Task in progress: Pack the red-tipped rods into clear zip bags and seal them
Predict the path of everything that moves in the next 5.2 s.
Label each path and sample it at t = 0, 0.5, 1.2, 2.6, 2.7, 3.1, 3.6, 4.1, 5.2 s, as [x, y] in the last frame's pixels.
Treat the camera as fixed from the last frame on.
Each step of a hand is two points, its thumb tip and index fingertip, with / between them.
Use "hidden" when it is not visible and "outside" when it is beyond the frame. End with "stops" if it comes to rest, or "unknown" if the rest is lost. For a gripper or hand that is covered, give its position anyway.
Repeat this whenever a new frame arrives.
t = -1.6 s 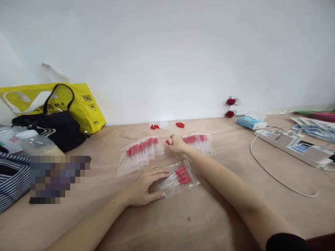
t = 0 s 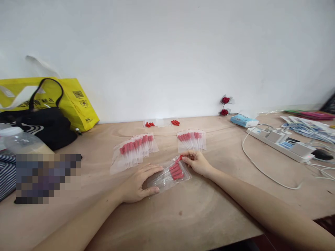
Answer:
clear zip bag of red-tipped rods: [171, 174] [169, 174] [168, 173] [181, 150] [181, 148] [179, 147] [167, 151] [168, 152] [166, 148]
left hand: [159, 190]/[164, 170] [159, 188]/[164, 169] [160, 188]/[165, 170] [157, 179]/[164, 168] [157, 179]/[163, 168] [166, 162]/[169, 157] [160, 164]/[163, 159] [160, 161]/[161, 162] [171, 159]/[172, 159]
right hand: [181, 159]/[180, 157] [177, 156]/[180, 160] [178, 163]/[173, 160] [193, 151]/[195, 149] [191, 153]/[194, 149] [192, 155]/[187, 152] [180, 157]/[176, 158] [180, 157]/[179, 158] [176, 158]/[175, 161]

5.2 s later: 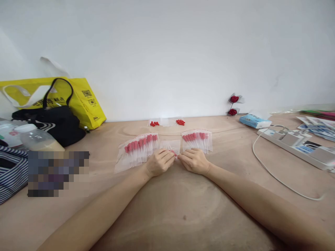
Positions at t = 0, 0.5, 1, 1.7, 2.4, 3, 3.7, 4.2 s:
clear zip bag of red-tipped rods: [171, 148] [170, 149] [174, 147] [171, 141] stops
clear zip bag of red-tipped rods: hidden hidden hidden [195, 142] [197, 129] [178, 157] [181, 165] [181, 165]
left hand: [175, 159]/[176, 159] [161, 158]/[163, 159] [157, 153]/[155, 156] [170, 156]/[174, 151] [167, 155]/[170, 151] [166, 163]/[169, 157] [173, 178]/[177, 180] [174, 182]/[179, 171]
right hand: [181, 158]/[180, 161] [183, 158]/[181, 160] [188, 148]/[188, 150] [193, 131]/[196, 130] [199, 119]/[200, 119] [184, 170]/[183, 171] [192, 167]/[184, 165] [194, 185]/[181, 170]

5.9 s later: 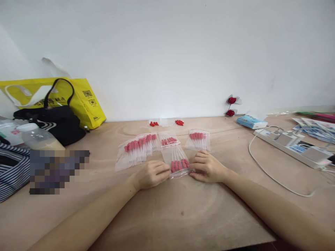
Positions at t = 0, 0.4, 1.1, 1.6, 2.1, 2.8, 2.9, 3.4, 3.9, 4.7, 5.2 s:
clear zip bag of red-tipped rods: [176, 162] [176, 159] [175, 156] [174, 155] [173, 155] [174, 155] [174, 155] [181, 158] [184, 134] stops
clear zip bag of red-tipped rods: [197, 140] [197, 140] [197, 140] [197, 140] [197, 140] [197, 140] [197, 140] [197, 140] [197, 140] [197, 140] [200, 134]
left hand: [169, 174]/[171, 175] [167, 171]/[170, 171] [164, 167]/[166, 168] [175, 165]/[179, 165] [175, 164]/[178, 164] [167, 163]/[169, 164] [165, 164]/[167, 165] [166, 164]/[168, 160] [173, 149]/[173, 143] [174, 150]/[178, 145] [174, 150]/[177, 145]
right hand: [191, 175]/[188, 169] [190, 167]/[190, 169] [189, 163]/[188, 166] [183, 163]/[184, 166] [181, 164]/[181, 165] [184, 161]/[185, 165] [186, 162]/[186, 165] [198, 163]/[196, 166] [194, 139]/[196, 140] [201, 132]/[204, 134] [203, 122]/[204, 125]

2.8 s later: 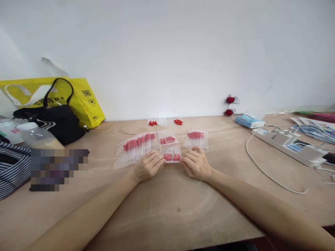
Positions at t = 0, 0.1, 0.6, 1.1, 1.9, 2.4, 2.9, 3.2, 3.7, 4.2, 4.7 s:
clear zip bag of red-tipped rods: [171, 153] [171, 154] [178, 157] [182, 134] stops
clear zip bag of red-tipped rods: [196, 139] [196, 139] [196, 139] [196, 139] [195, 140] [198, 133] [176, 146] [173, 154] stops
left hand: [165, 162]/[167, 163] [163, 163]/[165, 164] [164, 163]/[166, 159] [172, 148]/[171, 143] [173, 149]/[176, 144] [172, 150]/[176, 145] [167, 157]/[164, 142] [166, 164]/[169, 165] [168, 166]/[169, 168] [176, 165]/[177, 165] [175, 164]/[176, 166]
right hand: [182, 160]/[182, 164] [183, 161]/[184, 164] [195, 162]/[194, 165] [192, 138]/[194, 139] [200, 132]/[202, 134] [201, 121]/[202, 125] [188, 145]/[187, 147] [182, 159]/[182, 161] [188, 164]/[186, 167] [182, 163]/[182, 164] [183, 163]/[182, 166]

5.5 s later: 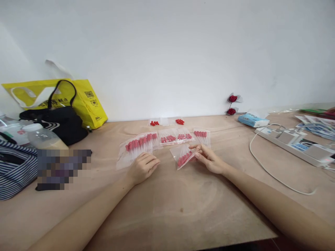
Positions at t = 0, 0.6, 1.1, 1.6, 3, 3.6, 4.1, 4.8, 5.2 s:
clear zip bag of red-tipped rods: [183, 156] [191, 134] [188, 134] stops
clear zip bag of red-tipped rods: [202, 138] [202, 138] [204, 139] [204, 138] [175, 155] stops
left hand: [158, 162]/[160, 164] [159, 163]/[161, 165] [159, 163]/[161, 165] [159, 163]/[160, 166] [167, 164]/[169, 164] [177, 164]/[178, 164] [179, 164]/[180, 164] [175, 162]/[177, 162] [178, 162]/[180, 163]
right hand: [196, 155]/[196, 156] [194, 135]/[199, 135] [207, 131]/[211, 133] [206, 127]/[207, 131] [187, 163]/[187, 163] [185, 163]/[186, 164] [183, 163]/[184, 165] [187, 159]/[184, 161] [182, 161]/[180, 162]

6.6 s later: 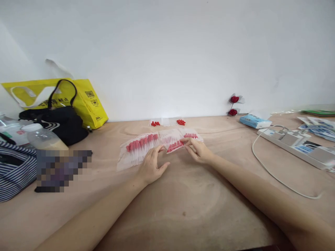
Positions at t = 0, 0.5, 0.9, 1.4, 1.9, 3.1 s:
clear zip bag of red-tipped rods: hidden [129, 154] [130, 153] [130, 151] [168, 146] [176, 158]
left hand: [168, 163]/[165, 145] [164, 159]/[164, 150] [137, 137]/[135, 134] [131, 137]/[125, 141] [168, 144]/[163, 145] [165, 166]/[169, 169]
right hand: [188, 150]/[187, 151] [182, 139]/[182, 133] [186, 142]/[185, 137] [189, 157]/[186, 154] [165, 156]/[166, 153] [186, 171]/[182, 172]

